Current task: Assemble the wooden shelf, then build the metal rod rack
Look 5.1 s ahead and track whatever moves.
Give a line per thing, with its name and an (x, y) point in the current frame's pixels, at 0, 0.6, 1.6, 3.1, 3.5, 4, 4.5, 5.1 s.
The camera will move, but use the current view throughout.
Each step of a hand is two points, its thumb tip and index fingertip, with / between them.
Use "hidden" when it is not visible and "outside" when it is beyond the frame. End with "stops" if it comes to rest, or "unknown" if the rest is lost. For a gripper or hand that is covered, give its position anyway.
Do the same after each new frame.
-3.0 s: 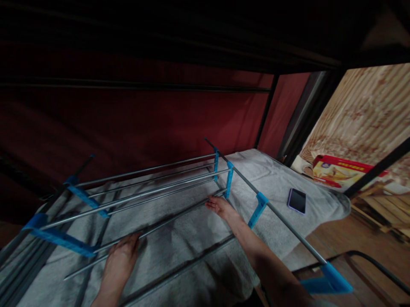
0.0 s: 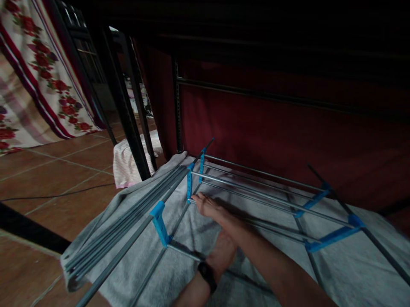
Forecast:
gray metal rod: (242, 220) (243, 219) hidden (243, 216) (241, 215) (240, 211) (243, 210) (243, 209)
metal rod rack with blue connectors: (243, 224) (246, 224) (246, 223) (245, 223) (244, 221) (241, 214) (244, 213) (245, 213)
left hand: (237, 238)/(245, 228) (191, 199)/(193, 189) (192, 196)/(192, 191) (192, 198)/(193, 191) (192, 198)/(193, 192) (194, 196)/(193, 195) stops

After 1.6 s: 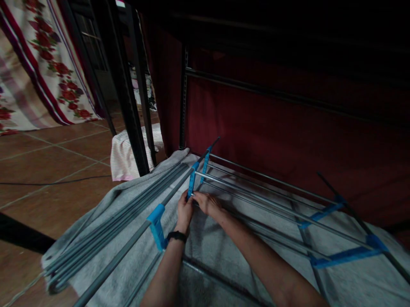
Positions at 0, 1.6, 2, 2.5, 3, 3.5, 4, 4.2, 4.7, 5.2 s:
gray metal rod: hidden (248, 225) (246, 223) (243, 218) (246, 217) (246, 215) (252, 220) stops
metal rod rack with blue connectors: (250, 232) (249, 232) (248, 230) (246, 222) (249, 221) (250, 221) (252, 230) stops
left hand: (193, 197)/(193, 191) (192, 199)/(194, 192) (192, 199)/(194, 193) (195, 197)/(194, 196) (196, 197)/(193, 197) (195, 197)/(193, 197) (197, 209)/(189, 199) (195, 215)/(188, 201) (194, 220)/(194, 209) (199, 223)/(201, 211)

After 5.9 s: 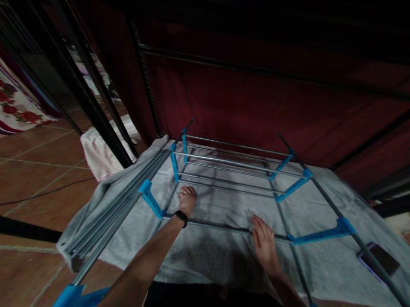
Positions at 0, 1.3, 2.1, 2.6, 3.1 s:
left hand: (189, 196)/(189, 187) (190, 199)/(190, 195) (192, 223)/(195, 218) (192, 211)/(193, 205) (182, 185)/(179, 179)
right hand: (253, 235)/(250, 223) (255, 264)/(244, 257) (286, 219)/(286, 207) (289, 195)/(292, 188) (288, 190)/(285, 190)

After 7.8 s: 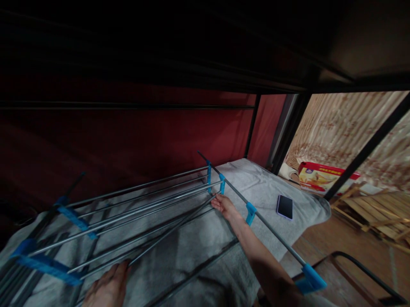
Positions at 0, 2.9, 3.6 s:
gray metal rod: (160, 239) (160, 225) (160, 224)
left hand: (120, 279)/(129, 264) (105, 284)/(113, 267) (62, 265)/(63, 253)
right hand: (216, 195)/(215, 196) (45, 281)/(52, 271) (50, 275)/(56, 271)

